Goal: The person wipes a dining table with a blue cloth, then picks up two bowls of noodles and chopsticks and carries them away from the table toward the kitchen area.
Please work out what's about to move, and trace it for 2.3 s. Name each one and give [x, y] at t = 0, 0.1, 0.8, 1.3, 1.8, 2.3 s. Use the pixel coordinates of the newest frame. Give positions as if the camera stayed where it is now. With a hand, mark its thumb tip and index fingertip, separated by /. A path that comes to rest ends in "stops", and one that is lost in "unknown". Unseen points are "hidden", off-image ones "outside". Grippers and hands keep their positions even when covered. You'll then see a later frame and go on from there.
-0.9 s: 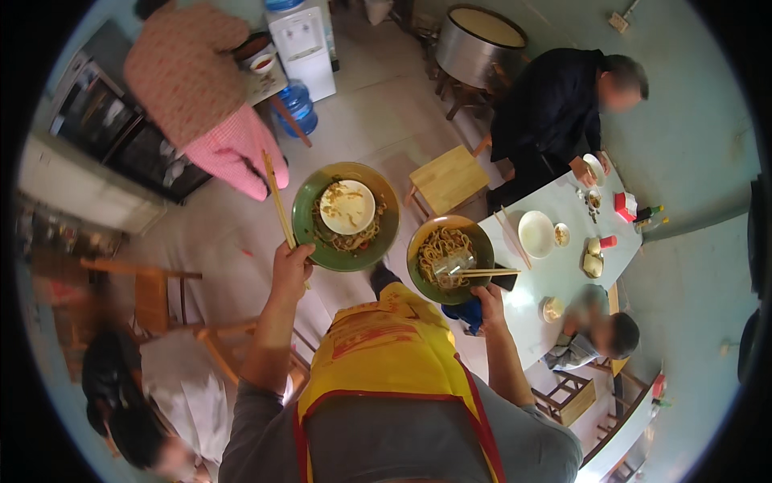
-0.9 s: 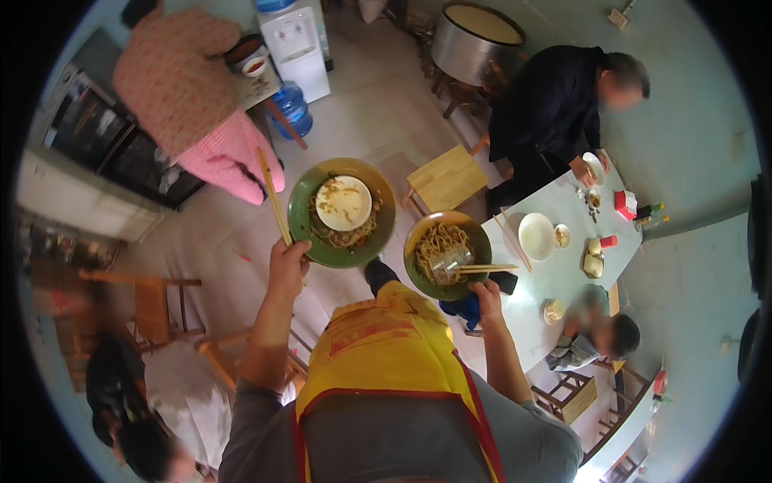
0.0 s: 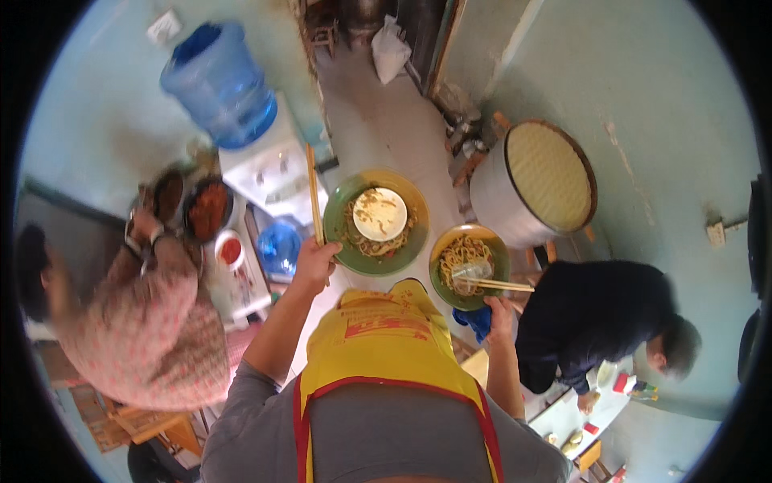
large green noodle bowl: [375, 223] [385, 182] [370, 48] [354, 15] [295, 12] [249, 20]
smaller green noodle bowl: [469, 267] [477, 235] [443, 73] [405, 23] outside outside
pair of wooden chopsticks: [315, 199] [329, 156] [332, 42] [322, 17] [272, 21] [232, 29]
pair of pale wooden chopsticks: [498, 285] [503, 254] [466, 77] [423, 21] outside outside
blue cloth: [474, 320] [478, 289] [455, 95] [422, 35] [363, 2] outside
small white dish: [380, 214] [390, 174] [371, 44] [352, 12] [292, 11] [246, 20]
clear plastic cup: [472, 275] [478, 244] [446, 76] [409, 25] outside outside
left hand: [338, 245]/[337, 241] [348, 200]/[347, 197] [351, 58]/[349, 57] [345, 22]/[343, 25] [295, 19]/[296, 20] [253, 22]/[250, 25]
right hand: [487, 299]/[485, 297] [493, 268]/[491, 264] [461, 83]/[461, 86] [421, 26]/[419, 29] outside outside

